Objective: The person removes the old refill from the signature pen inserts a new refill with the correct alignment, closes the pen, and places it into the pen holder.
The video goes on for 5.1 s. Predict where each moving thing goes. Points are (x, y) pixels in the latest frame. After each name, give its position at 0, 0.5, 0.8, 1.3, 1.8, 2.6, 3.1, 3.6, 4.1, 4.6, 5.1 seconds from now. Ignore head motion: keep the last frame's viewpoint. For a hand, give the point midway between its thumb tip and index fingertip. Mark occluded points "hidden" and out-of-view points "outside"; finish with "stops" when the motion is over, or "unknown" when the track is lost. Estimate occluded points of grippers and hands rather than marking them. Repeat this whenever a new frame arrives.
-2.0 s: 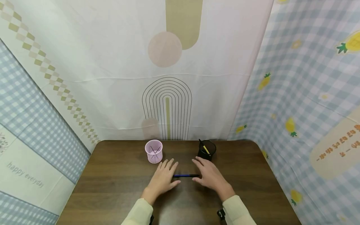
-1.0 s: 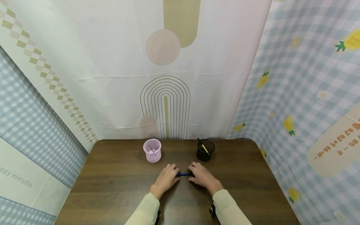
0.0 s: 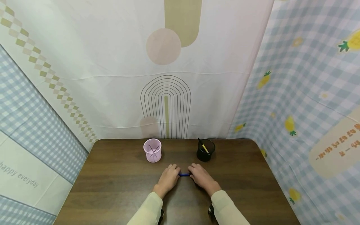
blue pen barrel: (182, 175) (183, 172) (184, 168) (185, 164) (186, 160) (188, 157) stops
black pen grip section with refill: hidden hidden hidden hidden (196, 160) (201, 158) stops
left hand: (181, 174) (182, 171) (182, 167) (183, 164) (184, 159) (186, 156) stops
right hand: (191, 175) (192, 171) (193, 168) (193, 164) (195, 161) (201, 158) stops

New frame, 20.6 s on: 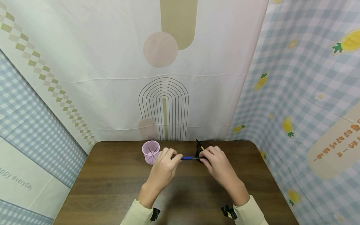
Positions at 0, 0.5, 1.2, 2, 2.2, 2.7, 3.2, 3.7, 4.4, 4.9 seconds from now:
blue pen barrel: (184, 158) (183, 158) (181, 158) (177, 159) (176, 159) (176, 163) (177, 171) (179, 179) (178, 186) (177, 187)
left hand: (183, 158) (182, 158) (180, 158) (177, 158) (176, 159) (176, 163) (176, 171) (177, 179) (177, 185) (177, 186)

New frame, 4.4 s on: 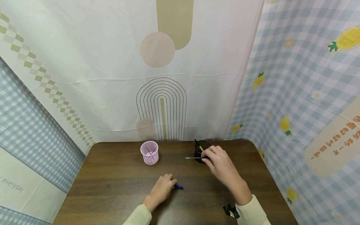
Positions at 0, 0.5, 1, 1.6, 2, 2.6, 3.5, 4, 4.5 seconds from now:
left hand: (176, 185) (176, 186) (175, 187) (176, 186) (175, 178) (176, 162) (188, 155) (194, 157) (194, 157)

